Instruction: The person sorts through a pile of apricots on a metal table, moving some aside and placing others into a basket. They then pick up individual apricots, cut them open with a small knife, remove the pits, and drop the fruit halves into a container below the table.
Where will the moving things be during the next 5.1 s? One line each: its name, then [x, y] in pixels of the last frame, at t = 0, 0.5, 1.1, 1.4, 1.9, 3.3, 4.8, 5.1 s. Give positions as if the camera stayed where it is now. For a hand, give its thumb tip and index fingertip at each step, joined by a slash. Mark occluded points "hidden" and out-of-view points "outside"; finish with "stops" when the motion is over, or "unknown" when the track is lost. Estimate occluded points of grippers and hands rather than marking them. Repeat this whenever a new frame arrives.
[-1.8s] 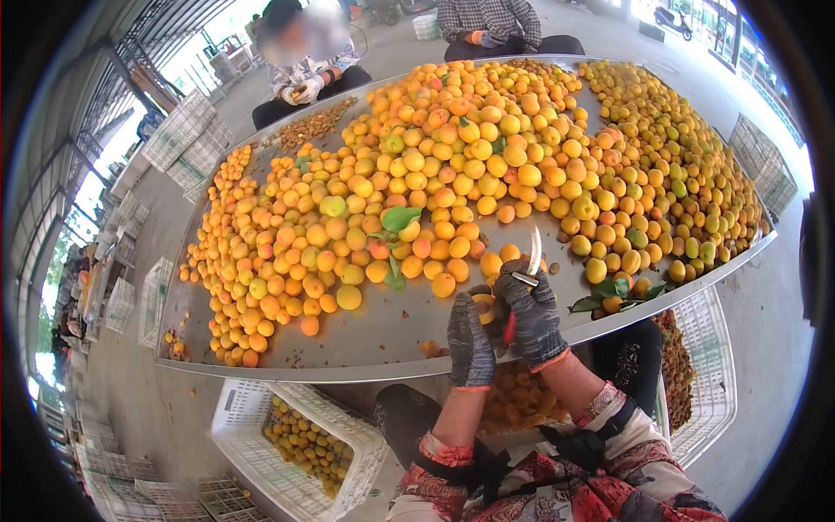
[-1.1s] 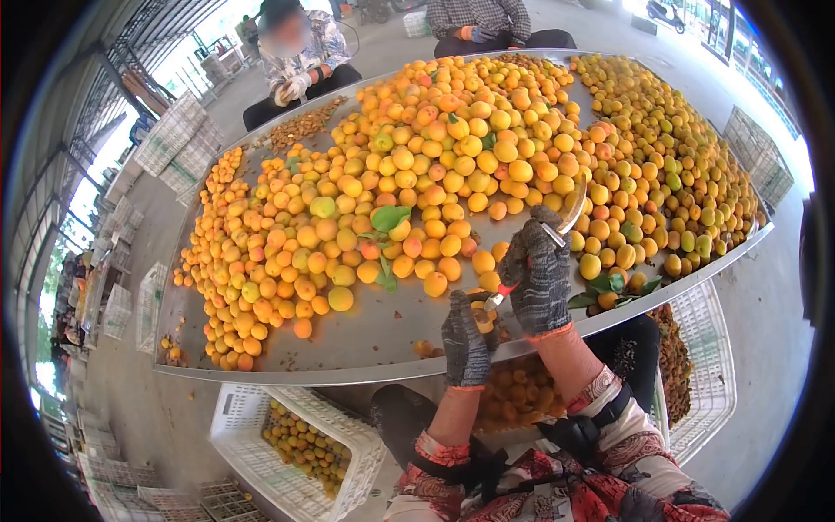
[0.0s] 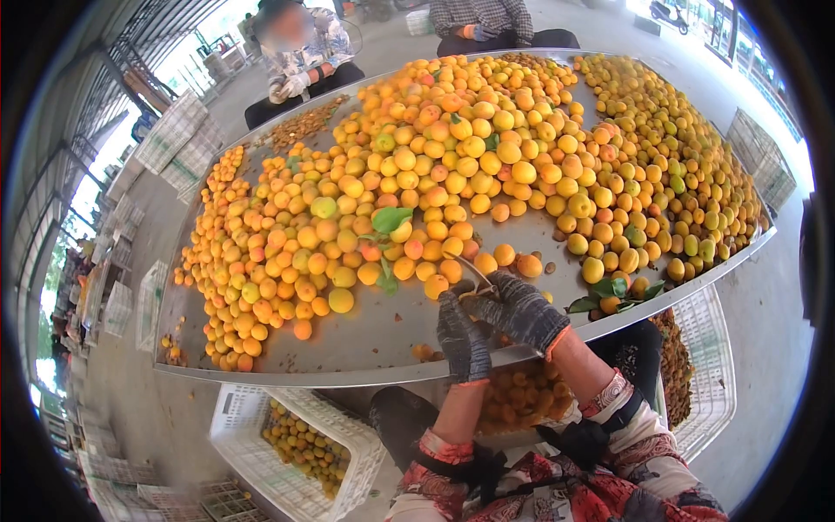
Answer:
small curved knife with red handle: [485, 286] [495, 284] [495, 289] [527, 274] [532, 282] [486, 338] [476, 333] [496, 346]
yellow-orange apricot: hidden hidden hidden [449, 329] [449, 329] [454, 329] [460, 331] [432, 325]
left hand: [449, 295]/[466, 287] [483, 302]/[474, 282] [475, 306]/[467, 284] [495, 356]/[494, 336] [496, 391]/[496, 371] [448, 338]/[443, 309] [460, 333]/[465, 323] [435, 328]/[445, 324]
right hand: [476, 303]/[481, 283] [486, 296]/[482, 290] [486, 305]/[486, 304] [509, 289]/[510, 280] [527, 292]/[521, 284] [494, 363]/[491, 332] [487, 377]/[475, 357] [497, 372]/[494, 343]

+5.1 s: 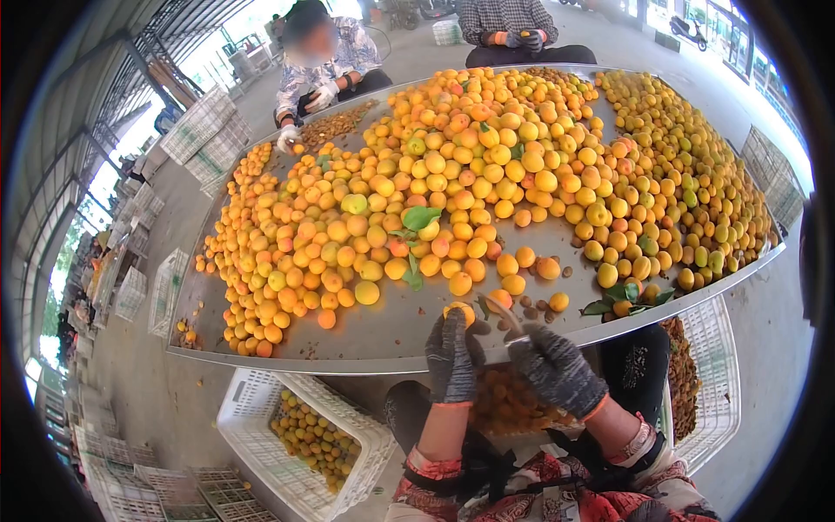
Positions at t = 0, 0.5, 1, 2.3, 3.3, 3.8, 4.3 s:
small curved knife with red handle: [517, 335] [510, 325] [541, 311] [537, 317] hidden hidden hidden
yellow-orange apricot: [458, 315] [501, 339] [490, 341] [491, 337] hidden hidden hidden
red-blushed orange apricot: [500, 300] [500, 300] [500, 300] [500, 300] [500, 300] [492, 302] [479, 295]
left hand: [460, 317]/[470, 315] [503, 359]/[500, 333] [475, 339]/[490, 332] [496, 347]/[484, 324] [513, 394]/[527, 376] [474, 339]/[470, 326] [443, 317]/[439, 307]
right hand: [517, 359]/[515, 332] [501, 362]/[500, 316] [535, 337]/[524, 322] [528, 336]/[523, 312] [521, 310]/[523, 279] [505, 315]/[500, 288] [486, 307]/[484, 282]

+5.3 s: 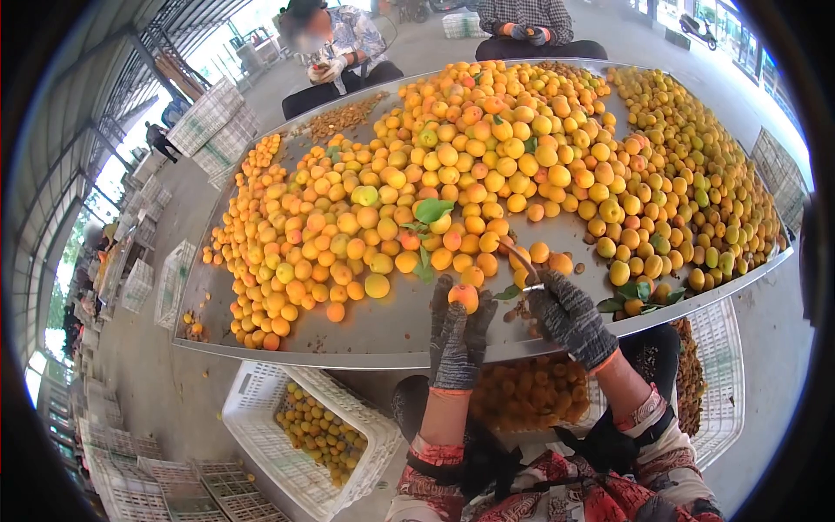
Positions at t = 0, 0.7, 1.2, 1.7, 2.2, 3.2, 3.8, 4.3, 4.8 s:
small curved knife with red handle: [532, 284] [504, 313] [507, 306] [502, 294] [511, 296] [500, 310] [515, 300] [538, 290] [544, 306]
red-blushed orange apricot: [463, 299] [479, 298] [487, 302] [486, 289] [493, 288] [486, 298] [509, 316] [472, 293] [467, 296]
left hand: [460, 306]/[454, 281] [477, 308]/[475, 287] [486, 313]/[478, 289] [484, 305]/[480, 285] [489, 300]/[493, 290] [484, 302]/[478, 292] [487, 316]/[490, 302] [462, 289]/[472, 276] [451, 291]/[468, 272]
right hand: [535, 306]/[531, 283] [508, 338]/[508, 307] [516, 343]/[509, 308] [513, 335]/[507, 307] [517, 332]/[511, 306] [510, 344]/[505, 309] [514, 337]/[513, 284] [528, 308]/[525, 285] [527, 323]/[523, 301]

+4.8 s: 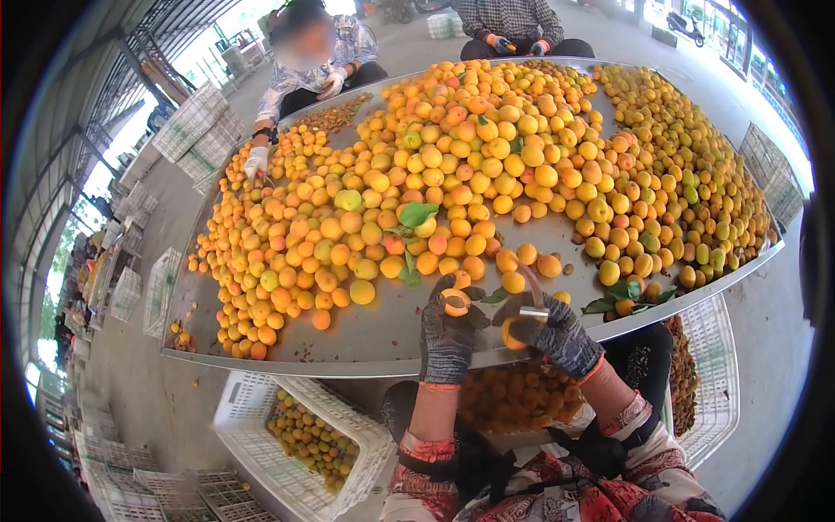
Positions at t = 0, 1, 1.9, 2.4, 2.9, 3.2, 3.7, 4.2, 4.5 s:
small curved knife with red handle: [534, 311] [560, 239] [531, 232] [479, 307] [518, 275] [494, 268] [487, 261] [480, 253] [483, 283]
red-blushed orange apricot: [454, 303] [472, 309] [456, 299] [459, 304] [461, 308] hidden hidden hidden hidden
orange apricot: [472, 268] [472, 268] [472, 268] [472, 268] [472, 268] [472, 268] [469, 268] [474, 261] [460, 283]
left hand: [437, 297]/[454, 277] [447, 292]/[473, 286] [432, 283]/[459, 287] [452, 282]/[471, 292] [439, 291]/[456, 291] [502, 333]/[500, 316] [434, 286]/[450, 286] [434, 286]/[444, 285] [453, 292]/[452, 284]
right hand: [516, 329]/[511, 306] [540, 231]/[536, 219] [519, 224]/[517, 222] [483, 320]/[473, 296] [505, 295]/[508, 272] [489, 283]/[491, 258] [481, 274]/[482, 255] [481, 271]/[480, 250] [466, 299]/[463, 272]

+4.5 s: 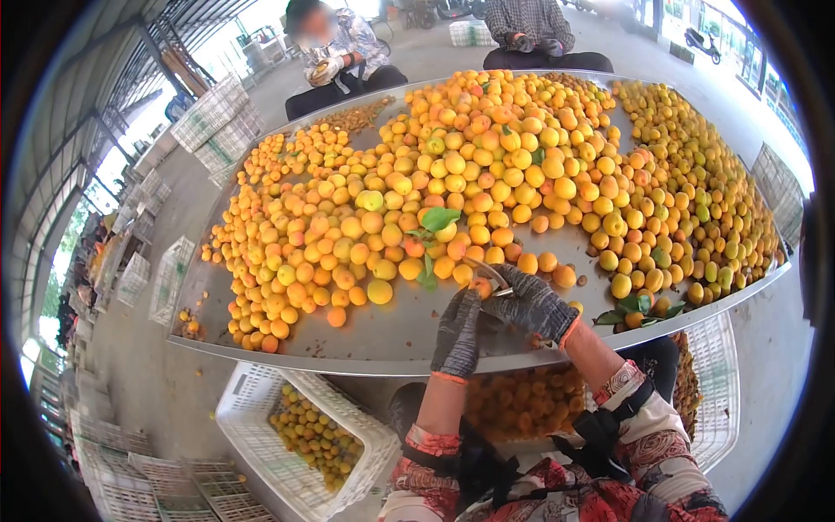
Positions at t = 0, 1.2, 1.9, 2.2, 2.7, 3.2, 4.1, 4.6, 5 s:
small curved knife with red handle: [502, 288] [480, 295] [492, 292] [490, 299] [492, 295] [499, 297] [495, 300] [495, 300] [488, 304]
orange apricot: [480, 287] [463, 291] [477, 294] [475, 295] [479, 291] [486, 295] [482, 295] stops
left hand: [472, 295]/[470, 288] [464, 303]/[463, 285] [473, 298]/[473, 288] [473, 302]/[477, 290] [472, 292]/[483, 281] [480, 300]/[481, 291] [474, 298]/[483, 290] [479, 302]/[480, 292] [474, 303]/[481, 301]
right hand: [486, 302]/[483, 277] [487, 326]/[487, 299] [496, 323]/[491, 293] [495, 325]/[498, 297] [499, 329]/[496, 298] [505, 326]/[504, 303] [506, 333]/[503, 310] stops

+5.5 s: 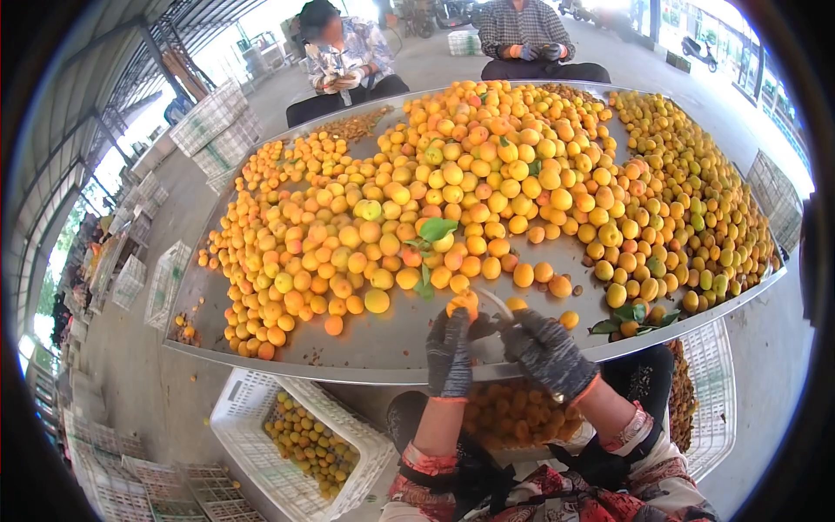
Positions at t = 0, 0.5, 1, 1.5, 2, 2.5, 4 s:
small curved knife with red handle: [510, 320] [516, 317] [505, 331] [542, 303] [539, 332] [576, 270] [539, 267]
orange apricot: [462, 307] [501, 327] [485, 328] [469, 328] [469, 327] [488, 330] [493, 321]
left hand: [467, 315]/[467, 306] [476, 325]/[481, 320] [467, 326]/[478, 334] [485, 324]/[482, 311] [455, 323]/[474, 309] [469, 313]/[490, 313] [476, 298]/[493, 303]
right hand: [511, 341]/[502, 324] [498, 343]/[502, 301] [492, 343]/[493, 324] [517, 317]/[512, 297] [524, 357]/[513, 337] [556, 258]/[555, 231] [536, 254]/[537, 244]

